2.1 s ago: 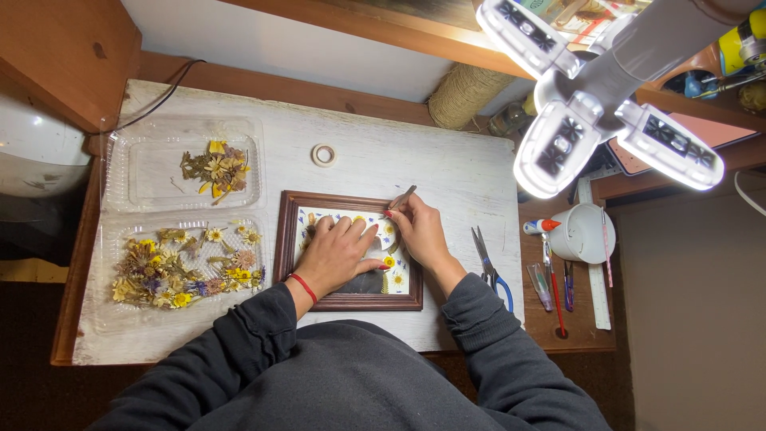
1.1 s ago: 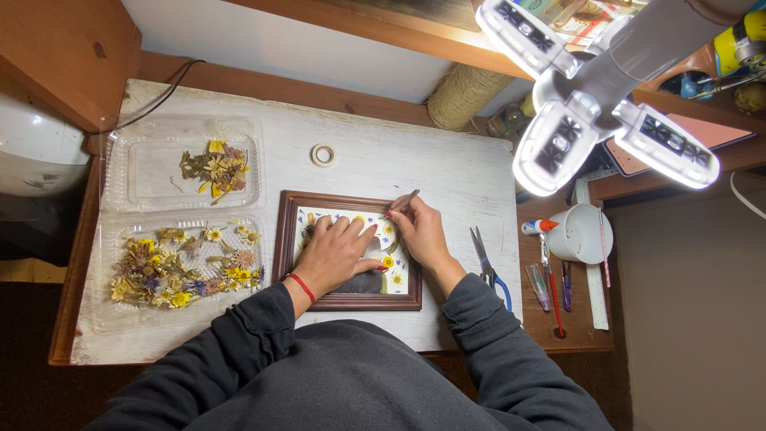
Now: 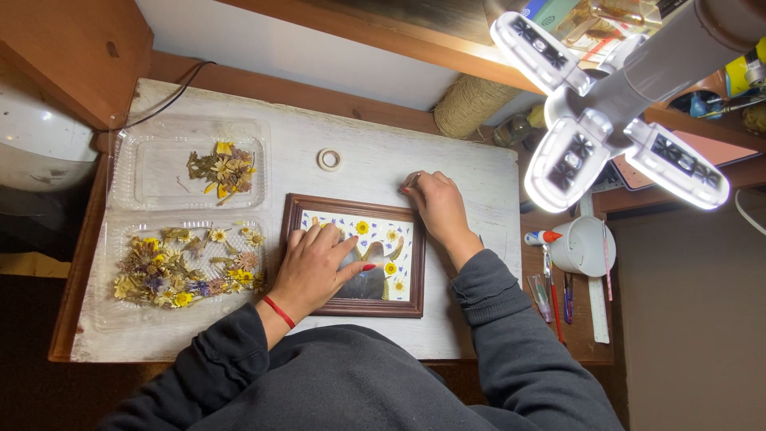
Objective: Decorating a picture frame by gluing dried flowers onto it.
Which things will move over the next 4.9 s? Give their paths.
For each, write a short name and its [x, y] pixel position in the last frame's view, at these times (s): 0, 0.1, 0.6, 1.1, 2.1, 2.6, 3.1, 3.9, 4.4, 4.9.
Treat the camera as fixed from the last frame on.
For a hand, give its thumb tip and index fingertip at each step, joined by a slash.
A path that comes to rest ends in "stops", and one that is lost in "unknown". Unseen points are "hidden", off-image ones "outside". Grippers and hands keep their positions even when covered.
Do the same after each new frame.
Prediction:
metal tweezers: [413, 181] [409, 180] [409, 170] [407, 175] [413, 308] [424, 297] [398, 197] [407, 199] [413, 199] [393, 198]
left hand: [365, 269]/[354, 242] [364, 268]/[353, 241] [362, 262]/[353, 243] [357, 258]/[352, 245] [362, 235]/[388, 249] [351, 241]/[365, 243] [294, 239]/[299, 233] [296, 246]/[298, 241] [294, 257]/[298, 249] [296, 264]/[298, 254]
right hand: [407, 189]/[411, 185] [404, 189]/[407, 186] [405, 187]/[404, 180] [404, 187]/[403, 181] [391, 258]/[390, 259] [390, 265]/[392, 266] [379, 214]/[383, 205] [389, 212]/[393, 207] [393, 213]/[398, 205] [381, 212]/[383, 205]

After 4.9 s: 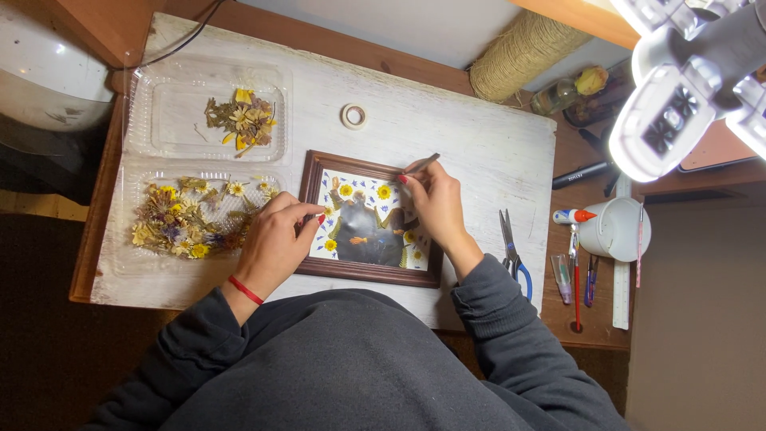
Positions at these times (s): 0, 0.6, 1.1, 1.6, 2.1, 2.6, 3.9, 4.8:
metal tweezers: [421, 165] [415, 170] [398, 180] [397, 180] [399, 178] [415, 157] [474, 177] [449, 176]
left hand: [317, 221]/[320, 212] [303, 223]/[306, 211] [306, 224]/[309, 213] [308, 225]/[311, 215] [309, 223]/[311, 211] [294, 220]/[297, 208] [264, 205]/[284, 209] [274, 209]/[290, 212]
right hand: [407, 178]/[410, 171] [403, 182]/[405, 174] [387, 192]/[390, 183] [387, 191]/[390, 183] [391, 189]/[395, 179] [399, 171]/[402, 165] [461, 180]/[464, 177] [438, 184]/[440, 178]

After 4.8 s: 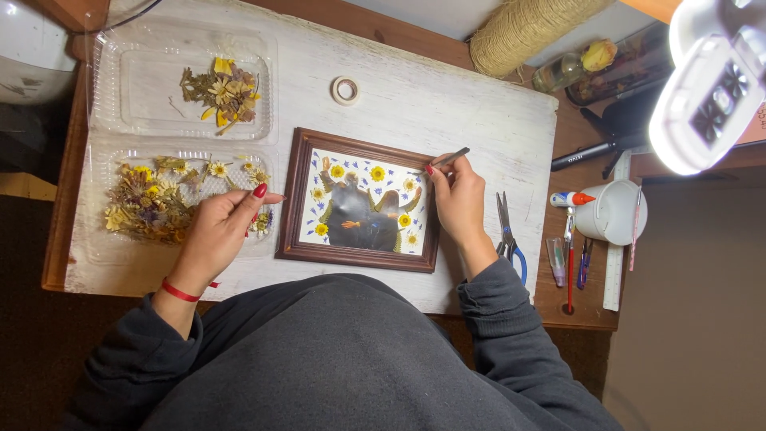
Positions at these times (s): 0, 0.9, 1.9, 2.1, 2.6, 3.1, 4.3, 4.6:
metal tweezers: [445, 160] [427, 124] [353, 169] [343, 172] [346, 176] [416, 166] [398, 183] [398, 184]
left hand: [258, 195]/[276, 199] [253, 198]/[271, 198] [281, 258]/[283, 254] [277, 258]/[279, 253] [277, 258]/[279, 253] [278, 258]/[282, 251] [199, 236]/[202, 229] [189, 226]/[186, 213]
right hand: [433, 169]/[436, 162] [420, 133]/[427, 127] [346, 180]/[344, 169] [336, 181]/[334, 171] [340, 189]/[338, 177] [404, 173]/[403, 165] [394, 190]/[395, 185] [387, 193]/[387, 184]

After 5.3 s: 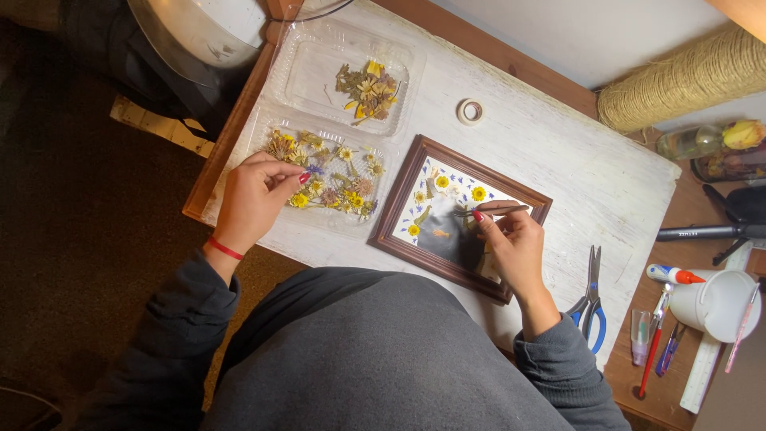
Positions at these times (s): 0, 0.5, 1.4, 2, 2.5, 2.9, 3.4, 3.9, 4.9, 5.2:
metal tweezers: [494, 211] [475, 204] [479, 212] [477, 213] [481, 213] stops
dried blue-purple cornflower: [315, 170] [301, 160] [275, 123] [300, 158] stops
left hand: [301, 180]/[303, 171] [291, 172]/[292, 161] [263, 130]/[264, 120] [283, 190]/[283, 187] [283, 192]/[283, 192] [284, 183]/[290, 180] [285, 192]/[283, 186] [283, 189]/[279, 186] [279, 188]/[273, 183] [285, 191]/[280, 186]
right hand: [484, 216]/[486, 220] [463, 212]/[461, 203] [468, 220]/[467, 212] [466, 222]/[465, 215] [471, 221]/[470, 214] stops

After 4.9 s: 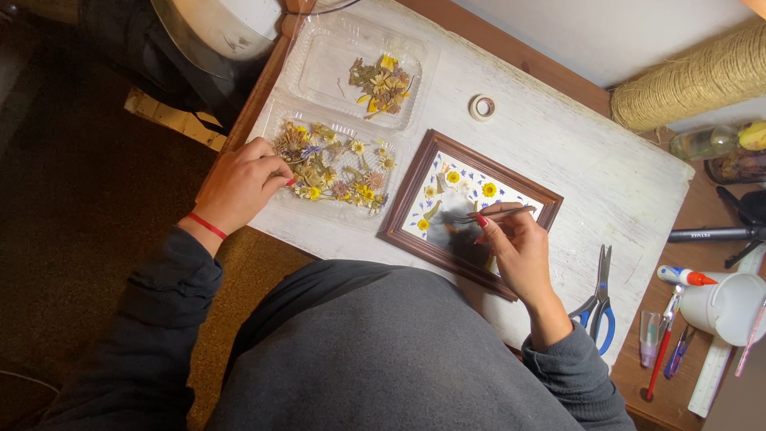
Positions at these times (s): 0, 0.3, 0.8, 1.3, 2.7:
metal tweezers: [497, 213] [494, 213] [497, 215] [498, 208] [536, 225]
tiny blue dried petals: hidden hidden hidden [350, 178] [468, 232]
left hand: [290, 182]/[284, 177] [295, 185]/[290, 180] [294, 186]/[288, 183] [341, 183]/[340, 180] [439, 209]/[459, 206]
right hand: [484, 221]/[484, 214] [483, 221]/[482, 214] [485, 224]/[484, 215] [486, 216]/[482, 207] [506, 233]/[514, 222]

